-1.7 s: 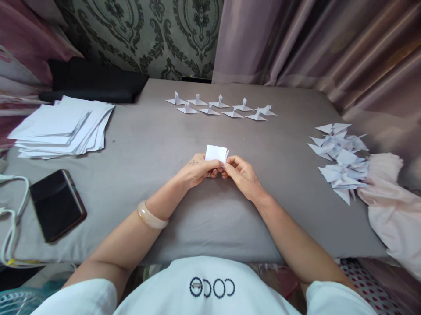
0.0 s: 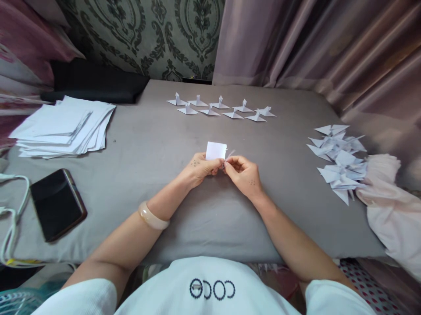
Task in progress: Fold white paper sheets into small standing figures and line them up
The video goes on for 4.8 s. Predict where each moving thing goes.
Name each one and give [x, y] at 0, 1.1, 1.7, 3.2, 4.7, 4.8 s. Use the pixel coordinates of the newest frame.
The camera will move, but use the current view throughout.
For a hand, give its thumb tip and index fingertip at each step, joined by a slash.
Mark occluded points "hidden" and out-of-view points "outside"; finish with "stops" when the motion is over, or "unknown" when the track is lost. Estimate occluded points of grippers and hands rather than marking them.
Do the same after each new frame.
small white folding paper: [216, 152] [221, 157] [222, 165] [218, 164] stops
left hand: [224, 162]/[220, 164] [228, 167]/[224, 169] [230, 160]/[229, 165] [207, 170]/[216, 165] [213, 162]/[211, 164] [213, 162]/[211, 164]
right hand: [224, 164]/[225, 163] [236, 157]/[235, 158] [230, 162]/[233, 165] [227, 168]/[221, 166] [229, 164]/[228, 168] [229, 164]/[228, 168]

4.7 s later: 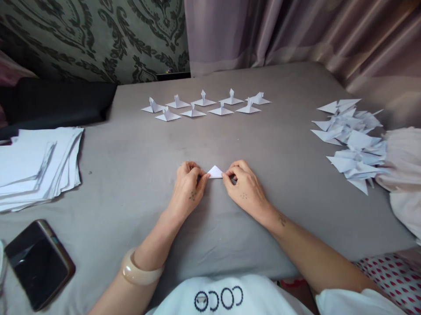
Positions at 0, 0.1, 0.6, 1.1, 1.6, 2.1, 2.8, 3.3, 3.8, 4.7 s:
small white folding paper: [215, 172] [215, 173] [216, 173] [215, 172] [215, 173] [212, 173] [211, 174] [215, 173] [200, 164] [200, 171]
left hand: [207, 176]/[205, 177] [207, 175]/[205, 177] [207, 175]/[204, 177] [207, 174]/[200, 175] [208, 174]/[202, 173] [204, 175]/[200, 173] [203, 176]/[199, 174] [203, 177]/[203, 173] [202, 163]/[199, 159] [197, 163]/[198, 164]
right hand: [225, 175]/[225, 178] [225, 175]/[225, 178] [224, 173]/[225, 177] [227, 174]/[230, 175] [226, 171]/[226, 168] [209, 177]/[217, 171] [215, 180]/[216, 169] [220, 178]/[221, 166] [209, 169]/[202, 169] [201, 182]/[208, 165]

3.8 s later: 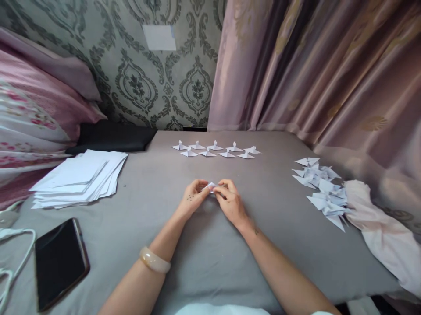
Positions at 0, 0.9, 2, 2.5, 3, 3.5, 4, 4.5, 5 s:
small white folding paper: [211, 187] [212, 190] [216, 198] [221, 195] [221, 199] [223, 197] [217, 194] [216, 188] [214, 190]
left hand: [213, 185]/[210, 184] [212, 183]/[210, 186] [216, 185]/[216, 190] [229, 204]/[225, 187] [230, 210]/[228, 186] [230, 208]/[229, 186] [216, 190]/[219, 188] [212, 183]/[214, 182] [209, 182]/[208, 182]
right hand: [217, 191]/[211, 192] [212, 199]/[218, 187] [216, 196]/[219, 184] [225, 189]/[226, 195] [222, 194]/[219, 197] [223, 190]/[222, 197] [219, 194]/[220, 199] [226, 192]/[229, 185] [223, 194]/[229, 183]

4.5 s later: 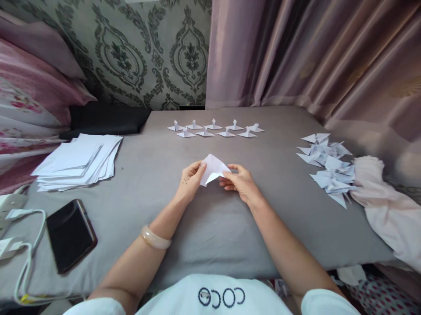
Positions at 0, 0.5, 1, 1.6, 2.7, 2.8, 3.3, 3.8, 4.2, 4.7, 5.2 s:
left hand: [208, 164]/[211, 163] [205, 163]/[205, 163] [200, 169]/[194, 161] [219, 187]/[217, 179] [209, 179]/[216, 180] [212, 179]/[217, 180] [216, 177]/[216, 180] [216, 174]/[214, 177] stops
right hand: [224, 172]/[228, 166] [220, 174]/[228, 163] [223, 171]/[220, 170] [226, 178]/[220, 172] [227, 183]/[220, 178] [227, 183]/[220, 179] [225, 181]/[221, 181] [226, 176]/[224, 180] stops

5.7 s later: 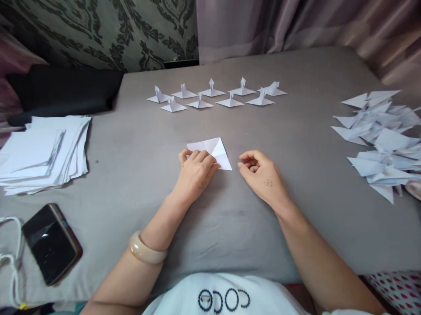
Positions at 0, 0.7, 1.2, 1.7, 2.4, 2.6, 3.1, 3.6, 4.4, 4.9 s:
small white folding paper: [212, 152] [212, 153] [210, 152] [210, 151] [212, 153] [212, 153] [212, 152] [213, 155] [231, 154] [229, 151]
left hand: [217, 163]/[214, 166] [217, 163]/[214, 166] [216, 163]/[214, 166] [218, 164]/[212, 166] [208, 160]/[203, 164] [205, 158]/[200, 163] [204, 156]/[202, 160] [207, 163]/[203, 163] [217, 178]/[217, 173] [214, 173]/[215, 172]
right hand: [239, 165]/[238, 163] [238, 173]/[232, 170] [235, 169]/[232, 172] [231, 175]/[218, 172] [230, 180]/[219, 173] [230, 180]/[218, 170] [220, 180]/[213, 164] [231, 176]/[227, 175] [230, 176]/[228, 174] [228, 170]/[228, 173]

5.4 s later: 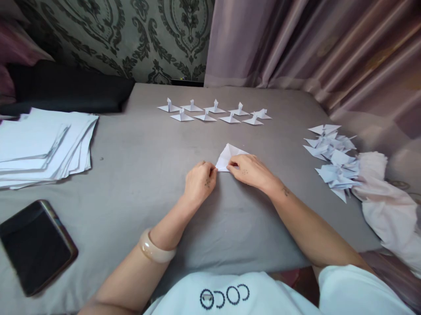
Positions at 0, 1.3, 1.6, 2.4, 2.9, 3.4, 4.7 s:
left hand: [215, 170]/[215, 172] [211, 169]/[209, 166] [205, 168]/[209, 165] [216, 178]/[226, 174] [215, 179]/[230, 171] [215, 178]/[226, 176] [215, 166]/[220, 159]
right hand: [231, 166]/[230, 169] [229, 164]/[231, 169] [228, 165]/[230, 169] [252, 162]/[249, 160] [239, 175]/[233, 169] [236, 180]/[229, 170] [234, 175]/[231, 164]

